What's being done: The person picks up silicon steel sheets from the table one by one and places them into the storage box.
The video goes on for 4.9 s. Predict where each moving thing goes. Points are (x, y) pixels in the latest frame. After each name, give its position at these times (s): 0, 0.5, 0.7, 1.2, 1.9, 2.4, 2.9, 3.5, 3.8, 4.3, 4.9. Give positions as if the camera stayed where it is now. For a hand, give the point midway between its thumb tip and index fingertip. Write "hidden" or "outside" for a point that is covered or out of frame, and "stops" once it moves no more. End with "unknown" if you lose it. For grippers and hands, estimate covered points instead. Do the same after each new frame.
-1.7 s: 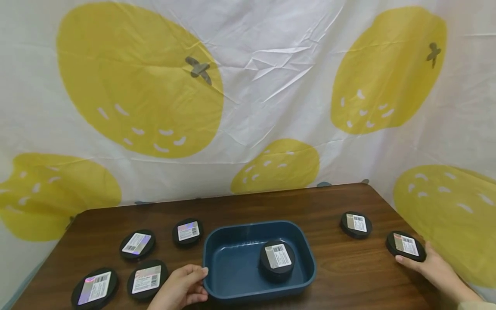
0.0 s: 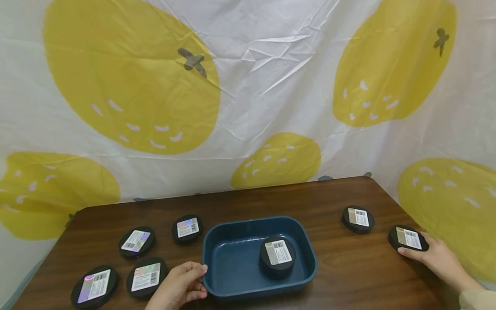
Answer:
black round steel sheet pack with label: (408, 239) (407, 237) (406, 234) (399, 232) (368, 233) (346, 234) (324, 236) (300, 241) (291, 244) (281, 246) (279, 246)
right hand: (394, 233) (393, 230) (394, 229) (387, 228) (359, 229) (339, 230) (317, 231) (296, 236) (286, 239) (278, 240) (276, 240)

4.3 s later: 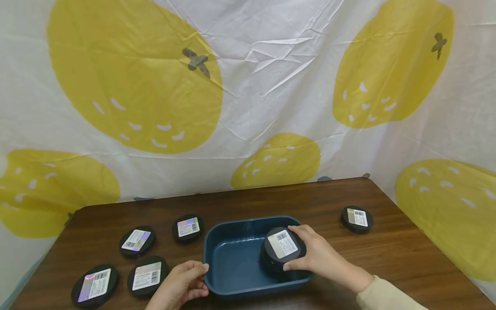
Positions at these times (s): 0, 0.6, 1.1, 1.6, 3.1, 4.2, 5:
right hand: (278, 239) (276, 239) (276, 240) (276, 242) (281, 240) (301, 246) (318, 246)

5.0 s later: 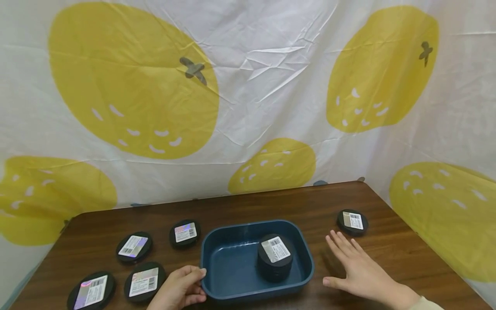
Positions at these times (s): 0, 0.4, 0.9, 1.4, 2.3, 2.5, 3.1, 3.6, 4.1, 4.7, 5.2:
right hand: (315, 250) (323, 247) (331, 240) (337, 233) (340, 225) (340, 224) (345, 218) stops

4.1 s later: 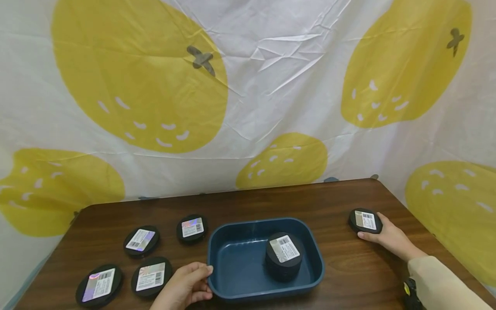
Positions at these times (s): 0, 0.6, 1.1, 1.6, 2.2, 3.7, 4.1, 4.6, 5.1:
black round steel sheet pack with label: (365, 221) (364, 221) (363, 222) (360, 222) (355, 220) (313, 225) (299, 232) (287, 239) (285, 242)
right hand: (357, 218) (356, 217) (356, 218) (353, 218) (349, 216) (308, 220) (296, 226) (287, 233) (283, 236)

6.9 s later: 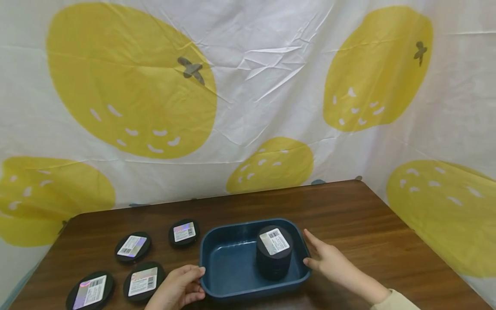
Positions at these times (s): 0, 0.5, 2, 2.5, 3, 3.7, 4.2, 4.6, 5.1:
left hand: (205, 262) (205, 262) (203, 263) (203, 265) (202, 269) (185, 268) (151, 267) (131, 269) (97, 274)
right hand: (296, 238) (298, 246) (298, 251) stops

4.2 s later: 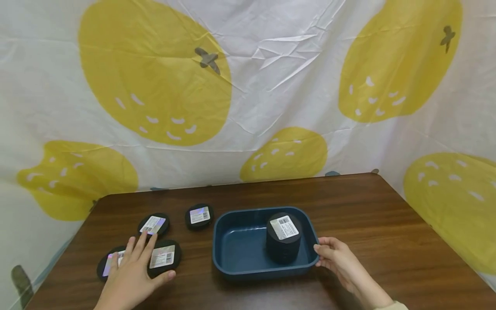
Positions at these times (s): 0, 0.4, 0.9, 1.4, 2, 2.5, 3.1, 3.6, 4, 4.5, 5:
black round steel sheet pack with label: (110, 264) (110, 264) (110, 264) (110, 264) (115, 264) (113, 263) (111, 257) (134, 246) (150, 243) (184, 238) (213, 234)
left hand: (170, 244) (152, 245) (123, 247) (120, 255) (120, 257) (120, 256) (119, 250) (141, 239) (156, 235) (186, 230) (213, 227)

